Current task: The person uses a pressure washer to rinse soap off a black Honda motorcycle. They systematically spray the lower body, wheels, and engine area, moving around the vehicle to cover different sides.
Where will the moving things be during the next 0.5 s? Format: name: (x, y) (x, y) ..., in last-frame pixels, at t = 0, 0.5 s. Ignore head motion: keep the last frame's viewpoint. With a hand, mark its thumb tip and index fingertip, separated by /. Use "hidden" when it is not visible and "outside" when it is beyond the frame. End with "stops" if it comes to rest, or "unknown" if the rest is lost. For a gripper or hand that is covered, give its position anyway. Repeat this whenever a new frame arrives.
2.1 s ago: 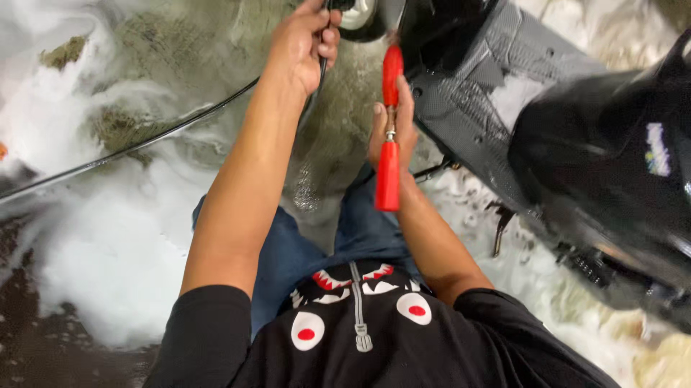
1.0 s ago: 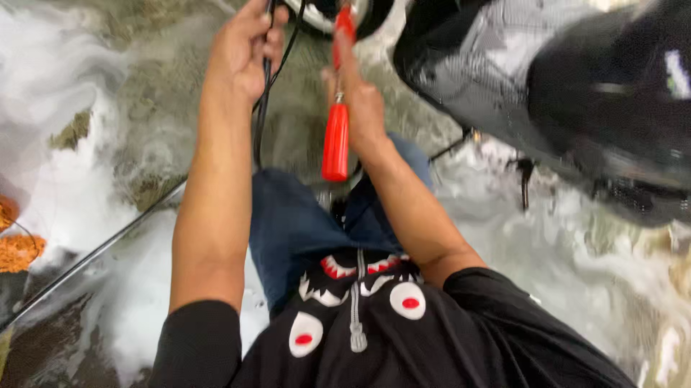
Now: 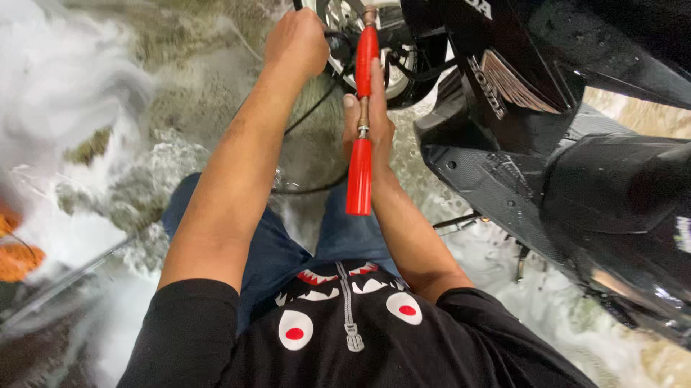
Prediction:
red pressure washer spray gun: (364, 116) (349, 95)
black pressure washer hose: (306, 114) (291, 103)
left hand: (313, 46)/(317, 40) (296, 34)/(298, 30)
right hand: (350, 97)/(381, 59) (344, 72)/(363, 50)

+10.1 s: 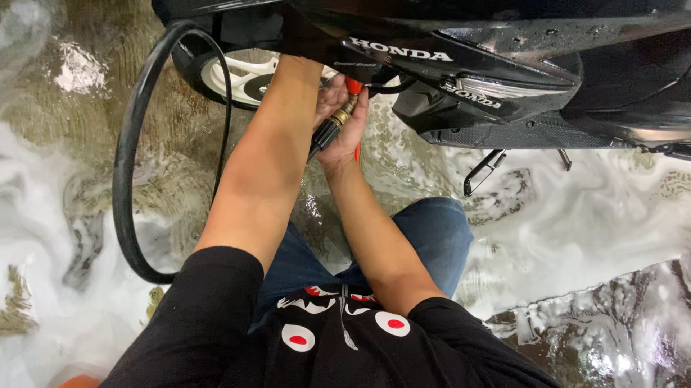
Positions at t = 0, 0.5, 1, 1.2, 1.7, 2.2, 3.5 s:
red pressure washer spray gun: (354, 102) (358, 105) (351, 99) (352, 100) (355, 110) (354, 113) (336, 111)
black pressure washer hose: (123, 162) (86, 161) (28, 147) (50, 143) (154, 177) (154, 177) (161, 195)
left hand: outside/(346, 0) outside outside outside (330, 15)/(349, 22) (351, 41)/(358, 48) (240, 38)/(267, 43)
right hand: (366, 87)/(345, 79) (368, 81)/(352, 74) (360, 70)/(344, 74) (364, 74)/(345, 75) (366, 105)/(346, 102) (365, 109)/(344, 104) (346, 107)/(321, 112)

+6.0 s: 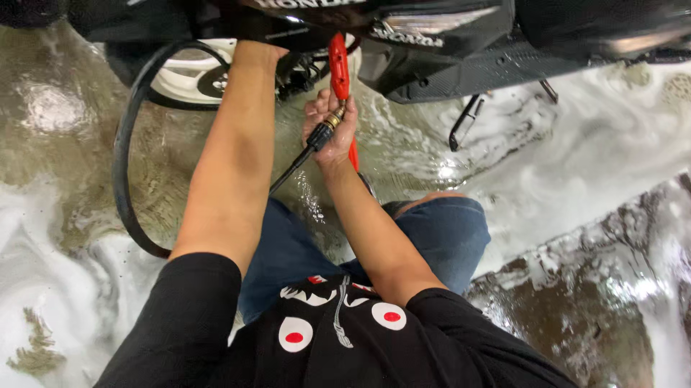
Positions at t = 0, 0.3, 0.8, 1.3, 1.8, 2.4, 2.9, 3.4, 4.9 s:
red pressure washer spray gun: (343, 99) (336, 79) (336, 81) (341, 79) (336, 90) (337, 75) (335, 73) (335, 74) (330, 161)
black pressure washer hose: (121, 151) (98, 164) (120, 159) (84, 163) (136, 163) (125, 162) (138, 164) (142, 166) (121, 206)
left hand: outside (283, 24)/(274, 16) (292, 16)/(284, 9) unknown
right hand: (351, 94)/(331, 94) (347, 70)/(326, 64) (344, 68)/(326, 66) (350, 68)/(331, 62) (347, 77)/(327, 62) (347, 70)/(330, 70) (347, 69)/(329, 64) (346, 69)/(329, 67) (319, 142)/(323, 130)

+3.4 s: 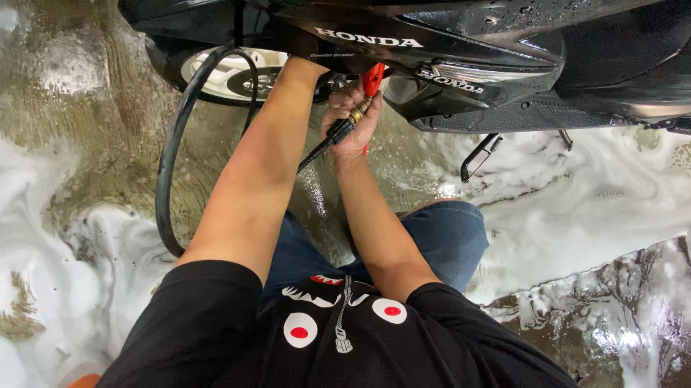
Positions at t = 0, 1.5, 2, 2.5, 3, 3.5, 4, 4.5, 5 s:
red pressure washer spray gun: (369, 95) (350, 179) (308, 193) (294, 175) (320, 173) (373, 185) (415, 175) (413, 165) (406, 182)
black pressure washer hose: (166, 156) (140, 193) (106, 200) (108, 199) (104, 178) (132, 161) (130, 157) (115, 134) (146, 137)
left hand: (338, 30)/(333, 21) (334, 61)/(328, 54) (200, 60)/(212, 53) (176, 47)/(196, 42) (181, 47)/(190, 47) (346, 69)/(337, 48) (339, 65)/(335, 53) unknown
right hand: (380, 92)/(365, 88) (343, 160)/(347, 147) (295, 180)/(305, 147) (278, 160)/(287, 132) (307, 158)/(321, 137) (370, 164)/(384, 151) (436, 171)/(406, 155) (431, 160)/(403, 148) (422, 180)/(422, 145)

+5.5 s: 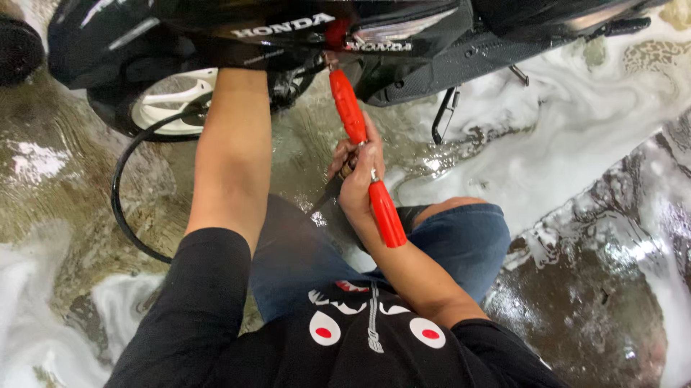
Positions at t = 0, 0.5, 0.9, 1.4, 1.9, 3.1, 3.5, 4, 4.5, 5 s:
red pressure washer spray gun: (364, 153) (369, 138) (355, 136) (350, 139) (335, 87) (328, 87) (323, 82) (320, 77) (318, 80) (319, 84)
black pressure washer hose: (116, 189) (95, 193) (107, 183) (161, 183) (135, 167) (158, 168) (143, 170) (150, 173) (155, 177) (150, 180)
left hand: outside outside outside (218, 15)/(240, 17) unknown
right hand: (375, 146)/(365, 113) (383, 131)/(357, 123) (366, 129)/(352, 141) (358, 128)/(346, 141) (344, 72)/(333, 81) (339, 67)/(325, 76) (336, 69)/(324, 78) (333, 66)/(322, 78) (333, 65)/(323, 72) (335, 68)/(324, 79)

